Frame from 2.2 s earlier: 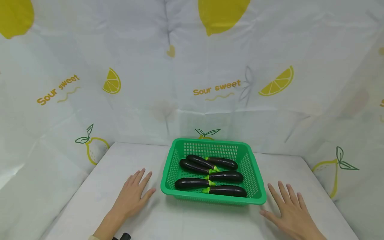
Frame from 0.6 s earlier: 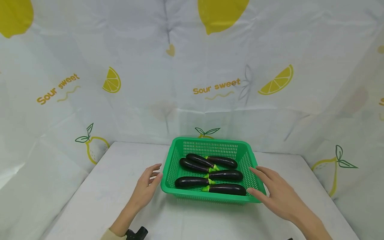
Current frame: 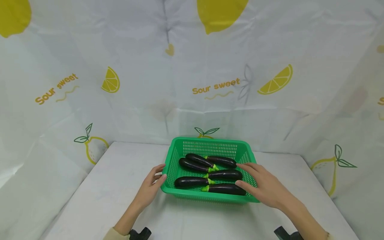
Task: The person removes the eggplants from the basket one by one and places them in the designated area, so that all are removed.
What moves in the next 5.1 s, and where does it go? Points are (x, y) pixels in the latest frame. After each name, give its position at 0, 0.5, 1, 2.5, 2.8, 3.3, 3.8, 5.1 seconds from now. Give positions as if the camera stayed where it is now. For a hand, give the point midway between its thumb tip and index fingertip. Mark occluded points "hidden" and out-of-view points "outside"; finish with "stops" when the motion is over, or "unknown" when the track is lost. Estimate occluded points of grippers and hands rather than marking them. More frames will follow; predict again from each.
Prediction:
dark purple eggplant: (226, 189) (226, 189) (226, 189) (224, 189) (224, 185) (226, 178) (230, 172) (262, 156)
right hand: (243, 174) (233, 173) (228, 174) (223, 188) (223, 185) (227, 178) (234, 172) (267, 157)

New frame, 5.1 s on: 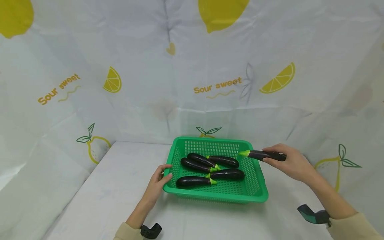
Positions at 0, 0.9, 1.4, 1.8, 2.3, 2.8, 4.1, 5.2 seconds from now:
dark purple eggplant: (264, 155) (278, 155) (278, 163) (272, 169) (268, 174) (267, 173) (272, 175) (272, 175)
right hand: (269, 156) (284, 155) (284, 163) (279, 169) (274, 175) (273, 174) (265, 159) (240, 164)

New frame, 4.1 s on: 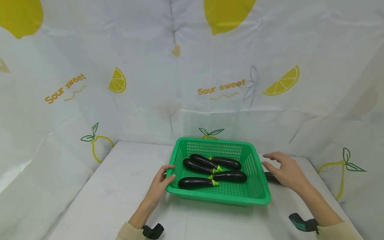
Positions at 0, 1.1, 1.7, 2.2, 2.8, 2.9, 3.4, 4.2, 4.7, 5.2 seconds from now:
dark purple eggplant: (229, 176) (229, 176) (229, 176) (227, 175) (227, 175) (227, 176) (228, 174) (233, 171) (245, 171) (259, 170)
right hand: (268, 161) (243, 166) (233, 170) (229, 174) (229, 177) (229, 177) (230, 176) (240, 172) (249, 170) (264, 170)

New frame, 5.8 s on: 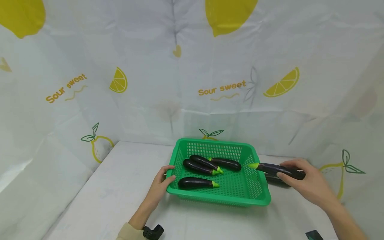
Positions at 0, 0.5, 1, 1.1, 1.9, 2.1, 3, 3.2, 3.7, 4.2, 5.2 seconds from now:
dark purple eggplant: (278, 171) (290, 170) (291, 174) (290, 175) (278, 182) (276, 184) (275, 187) (281, 190) stops
right hand: (285, 171) (295, 172) (299, 175) (299, 176) (285, 185) (283, 187) (280, 184) (281, 179) (271, 163) (253, 151) (230, 146)

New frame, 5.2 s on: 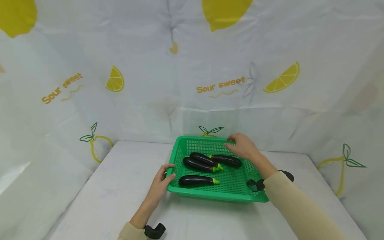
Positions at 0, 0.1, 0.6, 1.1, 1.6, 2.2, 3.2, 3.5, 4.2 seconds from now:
dark purple eggplant: (226, 160) (226, 160) (226, 160) (225, 160) (225, 159) (224, 155) (229, 145) (231, 145) (236, 149)
right hand: (230, 143) (230, 144) (226, 151) (227, 158) (227, 160) (228, 155) (235, 145) (237, 145) (244, 149)

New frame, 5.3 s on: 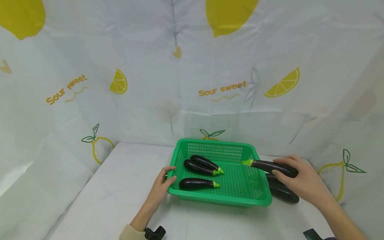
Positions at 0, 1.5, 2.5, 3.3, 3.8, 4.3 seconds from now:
dark purple eggplant: (272, 167) (294, 189) (278, 193) (277, 195) (277, 199) (277, 199)
right hand: (278, 168) (304, 189) (285, 197) (283, 197) (280, 183) (266, 181)

